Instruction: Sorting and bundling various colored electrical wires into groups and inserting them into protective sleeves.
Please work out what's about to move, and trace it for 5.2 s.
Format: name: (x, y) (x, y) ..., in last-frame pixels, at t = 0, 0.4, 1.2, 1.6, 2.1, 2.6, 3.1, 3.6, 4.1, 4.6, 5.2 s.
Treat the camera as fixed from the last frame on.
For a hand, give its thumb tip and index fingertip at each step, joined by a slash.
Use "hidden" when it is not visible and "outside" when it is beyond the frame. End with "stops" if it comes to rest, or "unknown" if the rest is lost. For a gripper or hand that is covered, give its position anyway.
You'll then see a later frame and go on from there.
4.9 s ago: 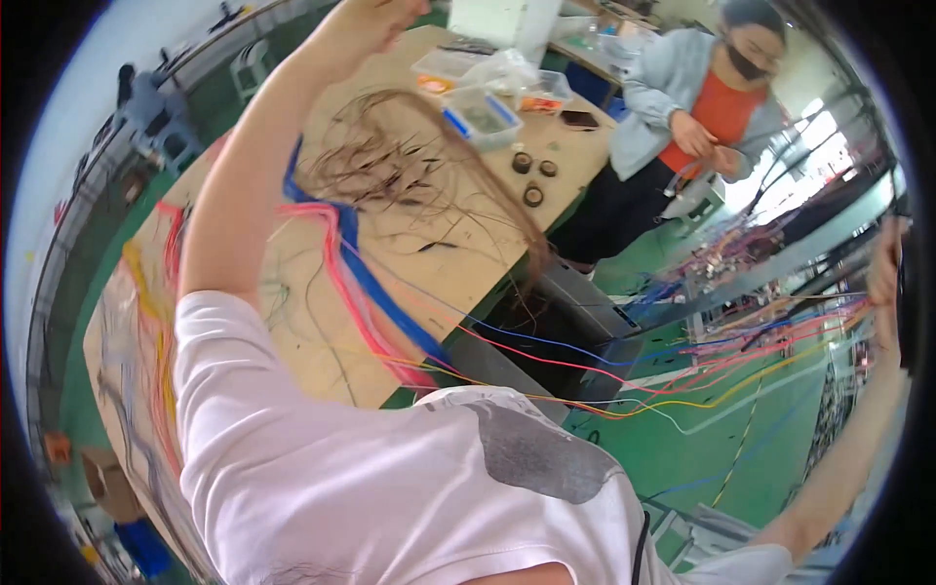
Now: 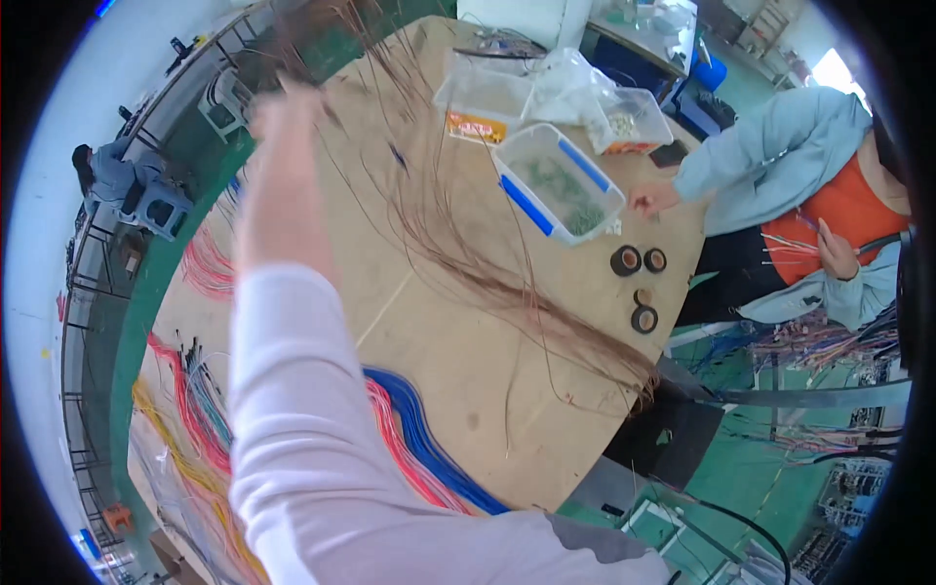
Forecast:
brown wire bundle: (439, 241) (466, 244) (476, 272) (391, 201) (485, 301) stops
black-sleeved wire harness: (746, 524) (757, 544) (732, 552) (740, 556) (777, 573) (788, 584) hidden hidden hidden hidden hidden
left hand: (313, 96)/(286, 88) (546, 316)/(560, 282) (502, 303)/(495, 286) (370, 198)/(368, 174) (767, 581)/(776, 565) outside/(776, 580) unknown
right hand: outside outside outside outside (778, 583)/outside unknown

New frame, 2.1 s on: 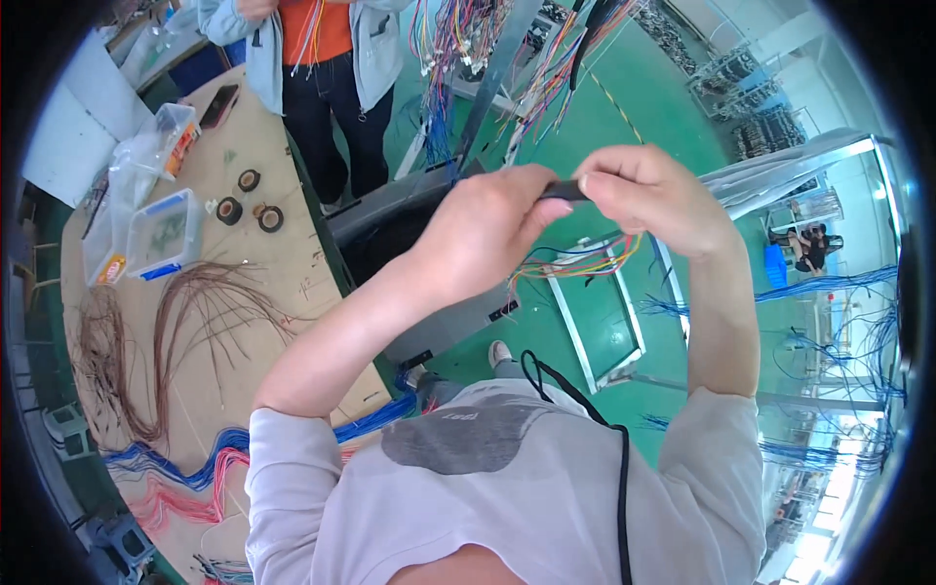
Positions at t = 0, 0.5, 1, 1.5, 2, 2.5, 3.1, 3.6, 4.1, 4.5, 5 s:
black-sleeved wire harness: (566, 190) (628, 179) (733, 184) (734, 91) hidden hidden hidden hidden hidden hidden hidden
bunch of black-sleeved harnesses: (578, 51) (578, 51) (578, 51) (578, 51) (578, 51) (578, 51) outside outside outside outside outside
left hand: (556, 214)/(541, 190) (615, 199)/(576, 196) (766, 220)/(731, 219) (651, 198)/(626, 210) outside/(472, 9) outside/(492, 15) outside unknown
right hand: (588, 193)/(592, 213) (695, 187)/(702, 191) (785, 193)/(780, 194) (857, 124)/(847, 133) unknown

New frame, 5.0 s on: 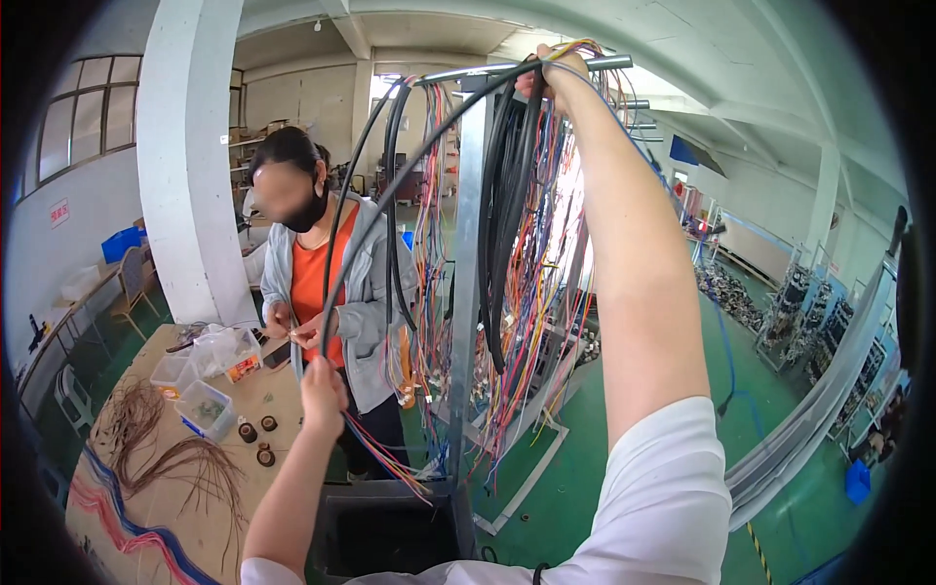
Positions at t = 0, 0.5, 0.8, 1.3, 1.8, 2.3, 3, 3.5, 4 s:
black-sleeved wire harness: (417, 154) (388, 128) (368, 89) (441, 169) (446, 181) (443, 180) (416, 263) hidden hidden
long blue wire: (709, 300) (694, 252) (795, 181) (678, 163) (837, 313) (787, 525) outside (484, 562) hidden
left hand: (323, 356)/(335, 370) (256, 325)/(271, 340) (239, 269)/(253, 287) (335, 338)/(339, 351) (375, 340)/(380, 355) (376, 335)/(382, 346) outside (409, 510)/(404, 510) outside
right hand: (539, 44)/(532, 59) (570, 93)/(581, 100) (770, 124)/(753, 102) (700, 178)/(689, 175) unknown

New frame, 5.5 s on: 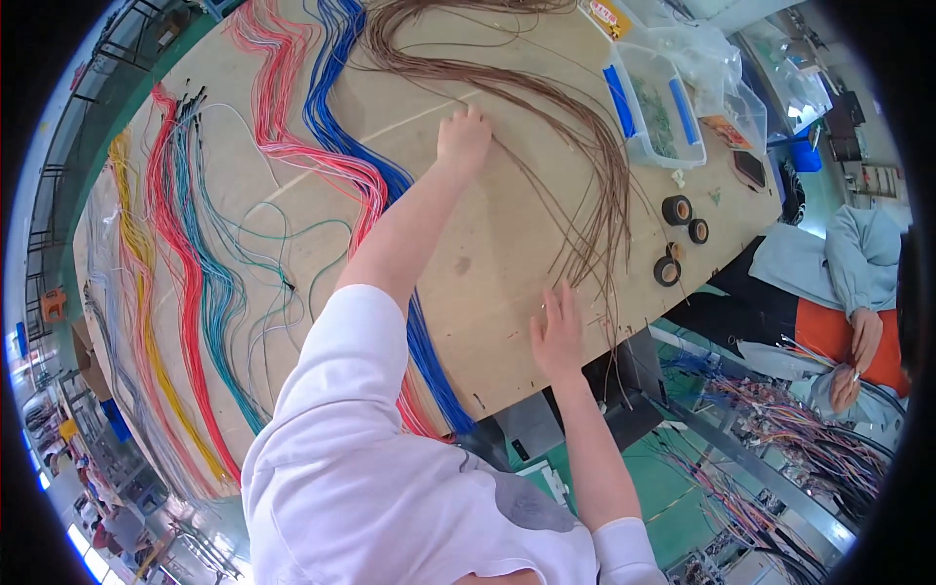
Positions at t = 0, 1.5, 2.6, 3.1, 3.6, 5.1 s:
bunch of mixed colored wires: (519, 168) (541, 233) (481, 367) (504, 416) (478, 457) (453, 394)
left hand: (479, 137)/(478, 126) (417, 48)/(410, 42) (421, 399)/(414, 405) (477, 454)/(485, 455) (420, 386)/(433, 387) (376, 414)/(373, 399)
right hand: (541, 321)/(553, 291) (612, 356)/(604, 361) (478, 392)/(485, 392) (507, 420)/(502, 424) (483, 471)/(468, 468) (444, 397)/(452, 406)

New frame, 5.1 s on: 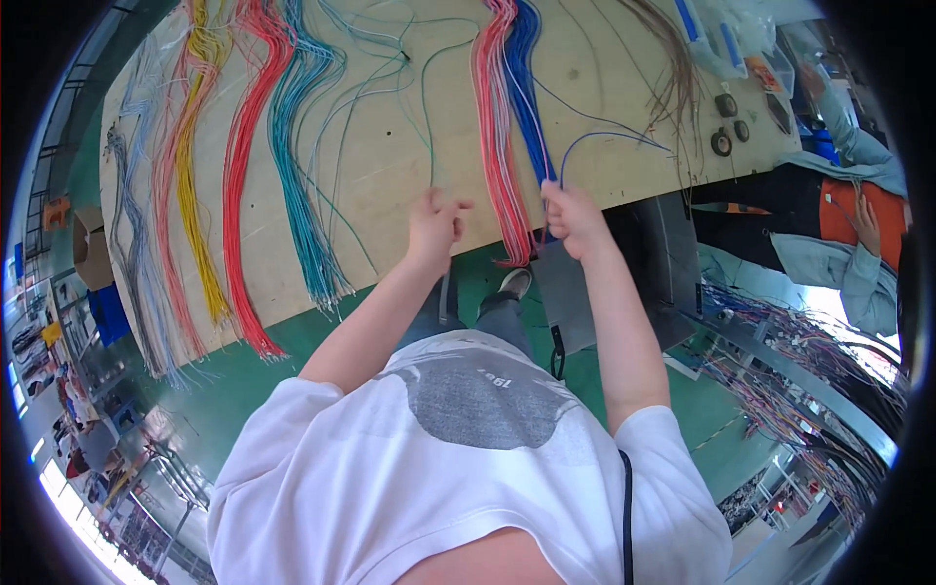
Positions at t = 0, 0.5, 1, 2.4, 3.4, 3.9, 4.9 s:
bunch of mixed colored wires: (553, 183) (493, 197) (482, 227) (398, 256) (313, 250) (286, 245) (242, 254)
left hand: (461, 200)/(458, 188) (478, 143)/(495, 147) (461, 126)/(479, 128) (238, 268)/(237, 266) (221, 249)/(225, 252) (198, 271)/(196, 274) (149, 273)/(147, 275)
right hand: (543, 184)/(548, 199) (499, 196)/(489, 211) (470, 241)/(457, 260) (429, 255)/(436, 288) (336, 251)/(335, 276) (325, 241)/(325, 269) (315, 243)/(319, 270)

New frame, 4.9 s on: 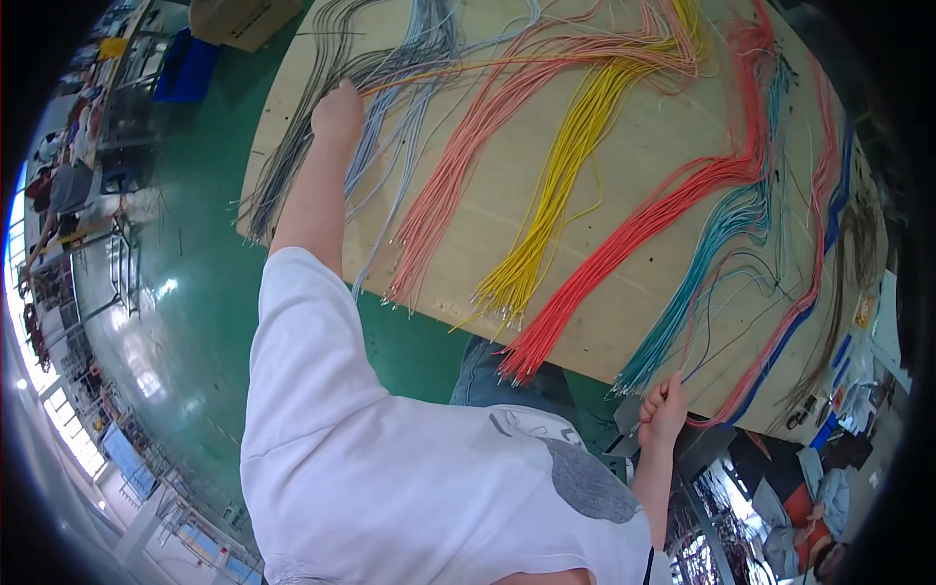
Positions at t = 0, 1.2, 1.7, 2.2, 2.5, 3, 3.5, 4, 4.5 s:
bunch of mixed colored wires: (683, 366) (783, 529) (774, 513) (806, 475) (807, 457) (817, 464) (830, 464) (826, 463) (812, 469)
left hand: (356, 100)/(348, 98) (776, 530)/(768, 534) (785, 507)/(778, 509) (828, 459)/(820, 464) (848, 417)/(842, 426) (835, 451)/(827, 455) (819, 469)/(812, 474) (819, 474)/(812, 481) (825, 462)/(819, 462)
right hand: (683, 373)/(668, 392) (756, 551)/(744, 544) (762, 524)/(757, 516) (788, 494)/(784, 491) (788, 485)/(784, 485) (805, 480)/(799, 478) (831, 472)/(823, 474) (851, 459)/(843, 454) (807, 478)/(800, 472)

